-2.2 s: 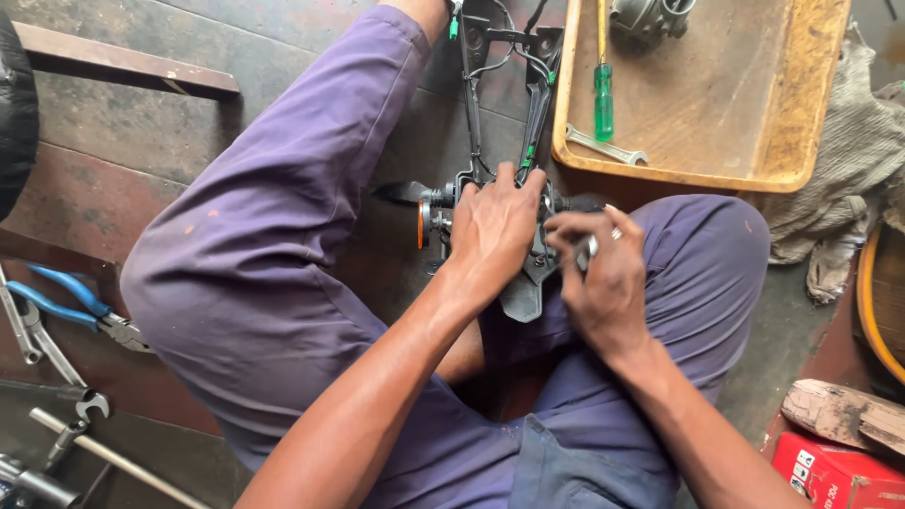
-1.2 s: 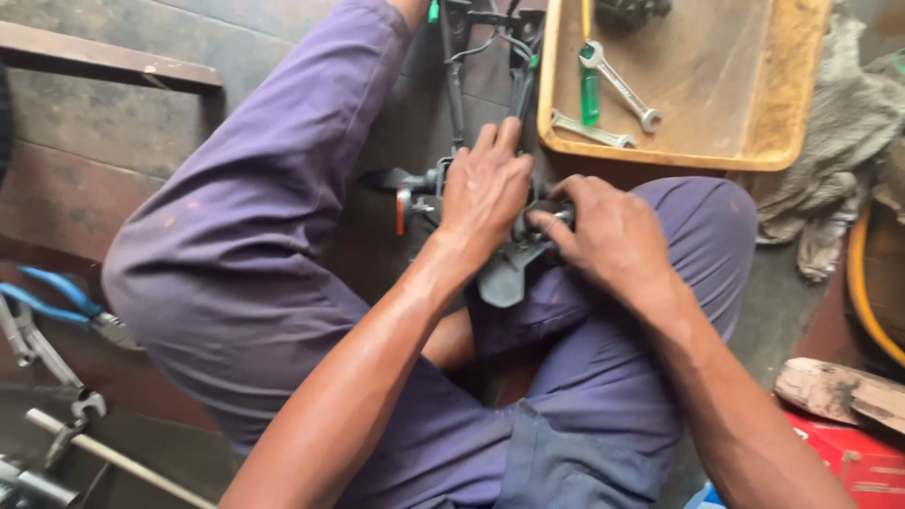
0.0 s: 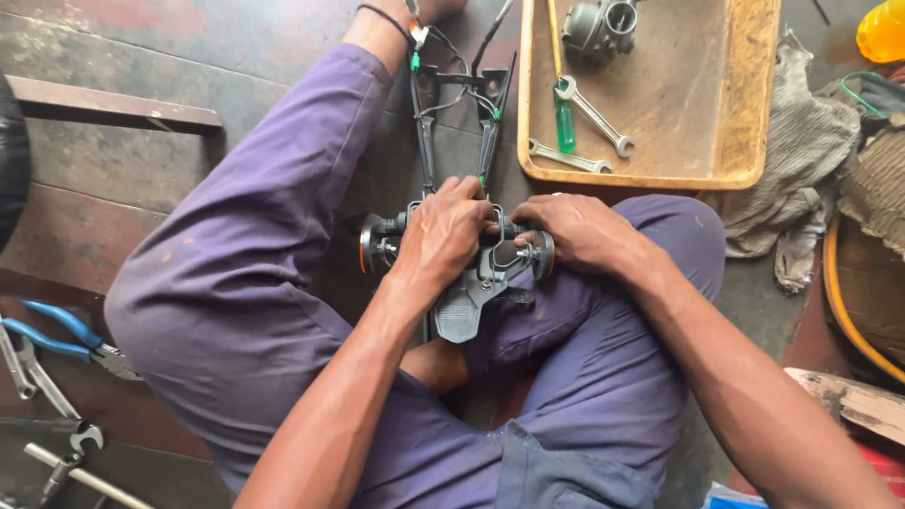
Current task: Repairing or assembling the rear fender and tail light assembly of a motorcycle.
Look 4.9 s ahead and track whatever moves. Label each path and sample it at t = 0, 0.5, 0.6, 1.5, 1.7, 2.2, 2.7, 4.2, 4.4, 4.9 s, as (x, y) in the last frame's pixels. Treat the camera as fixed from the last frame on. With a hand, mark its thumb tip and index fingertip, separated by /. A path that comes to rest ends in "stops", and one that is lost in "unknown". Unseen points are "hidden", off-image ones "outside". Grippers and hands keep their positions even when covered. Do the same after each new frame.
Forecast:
left hand: (491, 226)/(483, 221) (492, 221)/(487, 207) (494, 220)/(491, 207) (495, 220)/(493, 213) (499, 223)/(485, 218) (497, 226)/(489, 208) (489, 220)/(485, 206) (497, 204)/(488, 200) (491, 221)/(489, 206) (489, 215)/(489, 201)
right hand: (517, 246)/(518, 221) (518, 235)/(521, 214) (518, 235)/(521, 213) (518, 234)/(522, 213) (519, 234)/(524, 211) (518, 233)/(519, 213) (514, 230)/(517, 208) (516, 218)/(505, 213) stops

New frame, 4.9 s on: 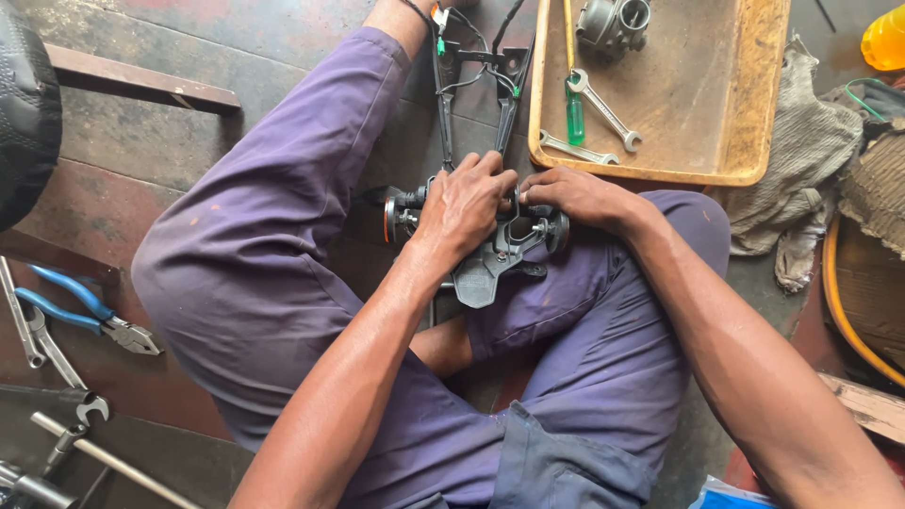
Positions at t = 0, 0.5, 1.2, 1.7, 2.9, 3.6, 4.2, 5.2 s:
left hand: (503, 203)/(504, 190) (504, 207)/(504, 192) (505, 183)/(513, 180) (504, 199)/(513, 184) (535, 242)/(514, 196) (525, 269)/(516, 172) (524, 231)/(512, 194) (502, 209)/(500, 140)

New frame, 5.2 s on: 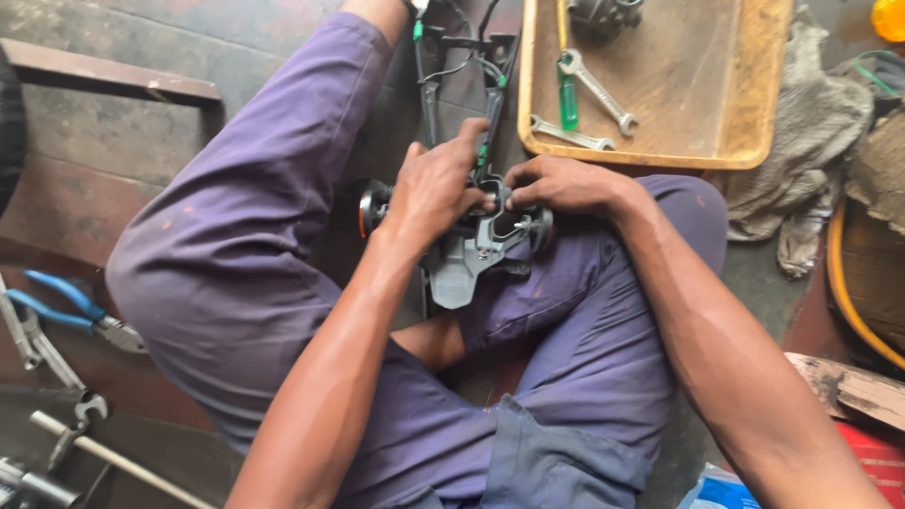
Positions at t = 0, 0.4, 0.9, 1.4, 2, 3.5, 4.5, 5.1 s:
left hand: (487, 201)/(482, 130) (492, 204)/(491, 171) (491, 209)/(493, 171) (487, 205)/(489, 178) (480, 209)/(484, 187) (482, 197)/(478, 194) (483, 207)/(488, 186) (492, 208)/(489, 190)

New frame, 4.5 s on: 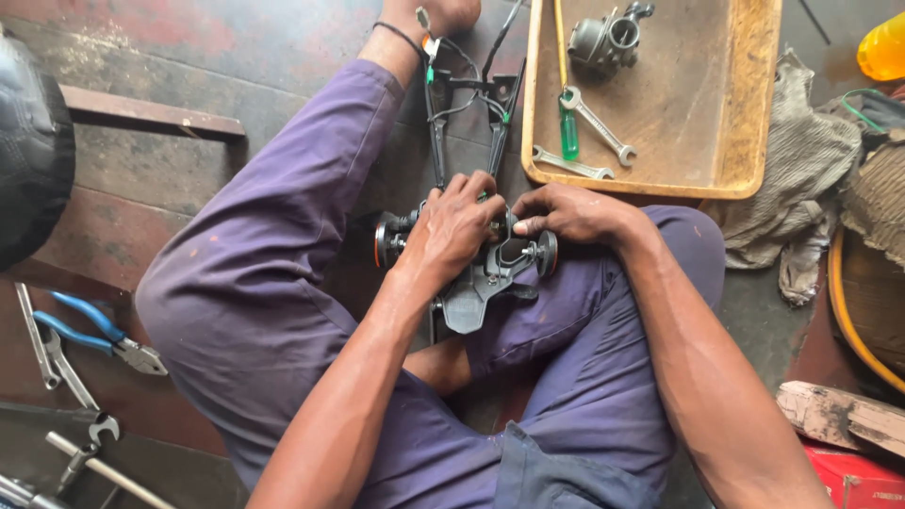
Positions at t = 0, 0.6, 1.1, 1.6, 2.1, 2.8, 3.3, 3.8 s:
silver open-ended wrench: (571, 165) (571, 165) (571, 165) (542, 156) (546, 137) (439, 252) (443, 218) (432, 188)
left hand: (492, 233)/(498, 213) (501, 234)/(498, 218) (504, 228)/(501, 200) (360, 188)/(370, 187) (399, 204)/(424, 223) (395, 201)/(416, 220) (393, 196)/(412, 224) (389, 189)/(405, 226)
right hand: (518, 232)/(514, 218) (521, 234)/(518, 223) (580, 150)/(586, 146) (555, 151)/(553, 140) (578, 92)/(571, 93) (446, 265)/(436, 234) (435, 169)/(431, 165) (416, 142)/(434, 140)

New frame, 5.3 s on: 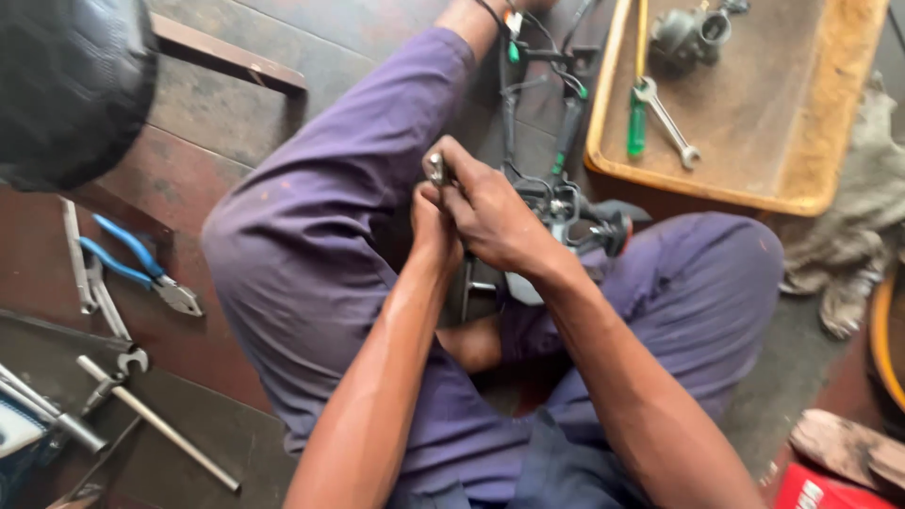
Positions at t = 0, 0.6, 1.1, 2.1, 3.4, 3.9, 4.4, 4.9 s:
silver open-ended wrench: (440, 177) (502, 174) (487, 178) (461, 181) (477, 230) (490, 223) stops
left hand: (440, 180)/(454, 191) (458, 169)/(462, 209) (458, 170)/(465, 208) (450, 167)/(470, 184) (461, 189)/(455, 209) (456, 206)/(458, 201) stops
right hand: (437, 183)/(436, 171) (512, 128)/(506, 162) (479, 132)/(480, 161) (449, 189)/(459, 191) (460, 229)/(470, 223) (475, 219)/(484, 215) (479, 231)/(486, 207) (486, 230)/(484, 205)

